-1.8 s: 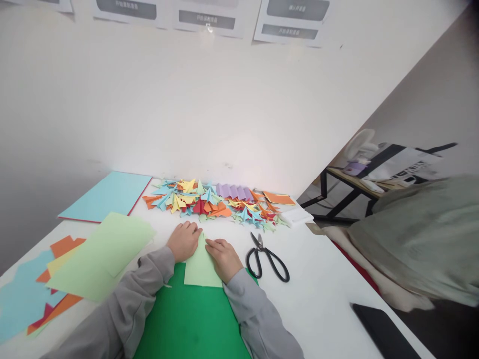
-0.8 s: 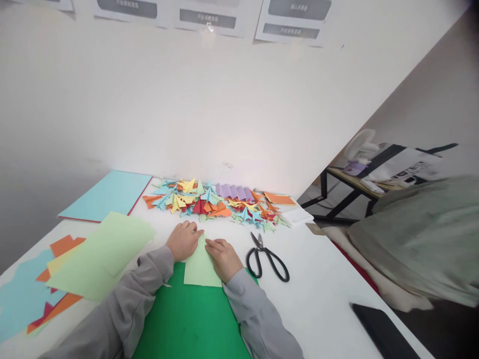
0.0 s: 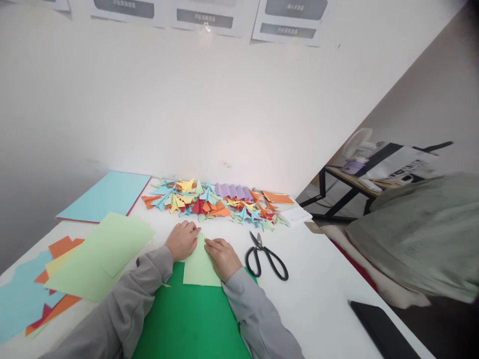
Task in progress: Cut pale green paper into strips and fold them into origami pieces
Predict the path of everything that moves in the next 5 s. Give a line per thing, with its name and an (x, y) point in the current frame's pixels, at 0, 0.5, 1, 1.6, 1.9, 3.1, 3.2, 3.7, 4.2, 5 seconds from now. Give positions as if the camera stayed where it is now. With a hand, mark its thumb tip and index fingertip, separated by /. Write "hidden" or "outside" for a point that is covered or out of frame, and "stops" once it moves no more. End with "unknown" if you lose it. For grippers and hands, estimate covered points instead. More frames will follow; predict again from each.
left hand: (197, 238)/(202, 231) (196, 239)/(204, 234) (200, 241)/(204, 234) (200, 241)/(200, 233) (200, 242)/(199, 240) (197, 251)/(205, 245) (197, 251)/(205, 246) (197, 251)/(206, 242) stops

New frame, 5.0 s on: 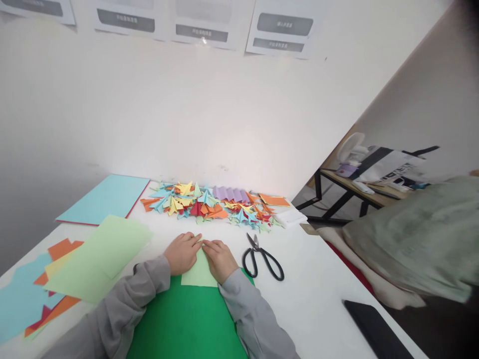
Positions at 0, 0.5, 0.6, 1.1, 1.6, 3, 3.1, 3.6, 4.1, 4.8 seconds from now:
left hand: (195, 254)/(204, 243) (196, 255)/(203, 244) (195, 255)/(203, 244) (205, 259)/(208, 239) (202, 253)/(204, 236) (195, 253)/(203, 237) (195, 253)/(202, 237) (192, 242)/(192, 230) (196, 251)/(205, 243) (193, 253)/(202, 248)
right hand: (207, 253)/(200, 246) (198, 258)/(201, 245) (199, 261)/(203, 249) (204, 263)/(207, 252) (207, 265)/(209, 253) (210, 251)/(209, 241) (205, 249)/(203, 238) (200, 253)/(200, 238) stops

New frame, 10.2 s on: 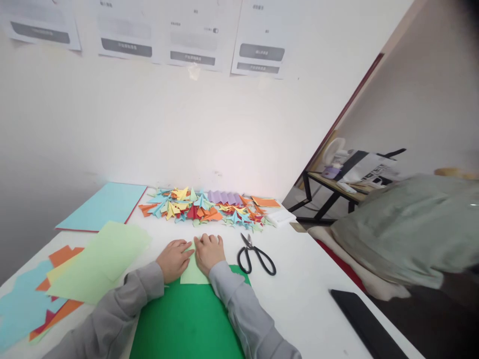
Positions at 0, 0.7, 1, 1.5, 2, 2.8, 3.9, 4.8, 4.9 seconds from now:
small pale green folded paper: (195, 263) (194, 265) (194, 266) (194, 267) (191, 268) (190, 268) (196, 271) (198, 276) (197, 277)
left hand: (188, 259)/(195, 252) (193, 251)/(197, 249) (193, 254)/(198, 250) (191, 259)/(195, 254) (190, 253)/(194, 252) (183, 259)/(184, 260) (198, 241)/(197, 244) stops
right hand: (197, 249)/(194, 238) (197, 248)/(194, 238) (196, 246)/(194, 238) (194, 246)/(194, 238) (195, 249)/(193, 239) (194, 251)/(192, 239) (198, 244)/(202, 251) stops

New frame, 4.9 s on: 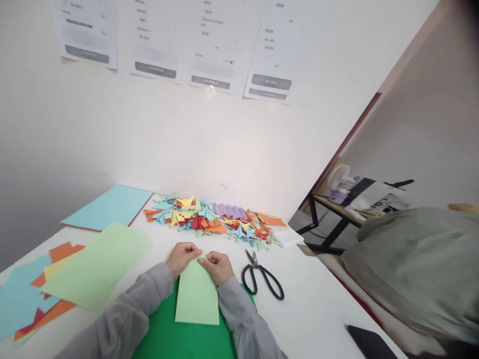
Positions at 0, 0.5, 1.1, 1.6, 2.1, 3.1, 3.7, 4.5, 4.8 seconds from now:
small pale green folded paper: (198, 289) (201, 288) (197, 291) (194, 294) (196, 283) (209, 235) (207, 239) stops
left hand: (204, 251)/(198, 254) (205, 253)/(200, 257) (205, 254)/(199, 258) (206, 257)/(199, 260) (200, 247)/(193, 250) (202, 249)/(195, 243) (207, 263)/(203, 260) (205, 259)/(200, 247) (207, 263)/(203, 249)
right hand: (198, 259)/(205, 266) (199, 261)/(203, 267) (199, 260)/(206, 270) (204, 262)/(203, 268) (211, 261)/(212, 268) (203, 255)/(204, 257) (203, 261)/(204, 264) (219, 250)/(224, 259) (200, 259)/(206, 265)

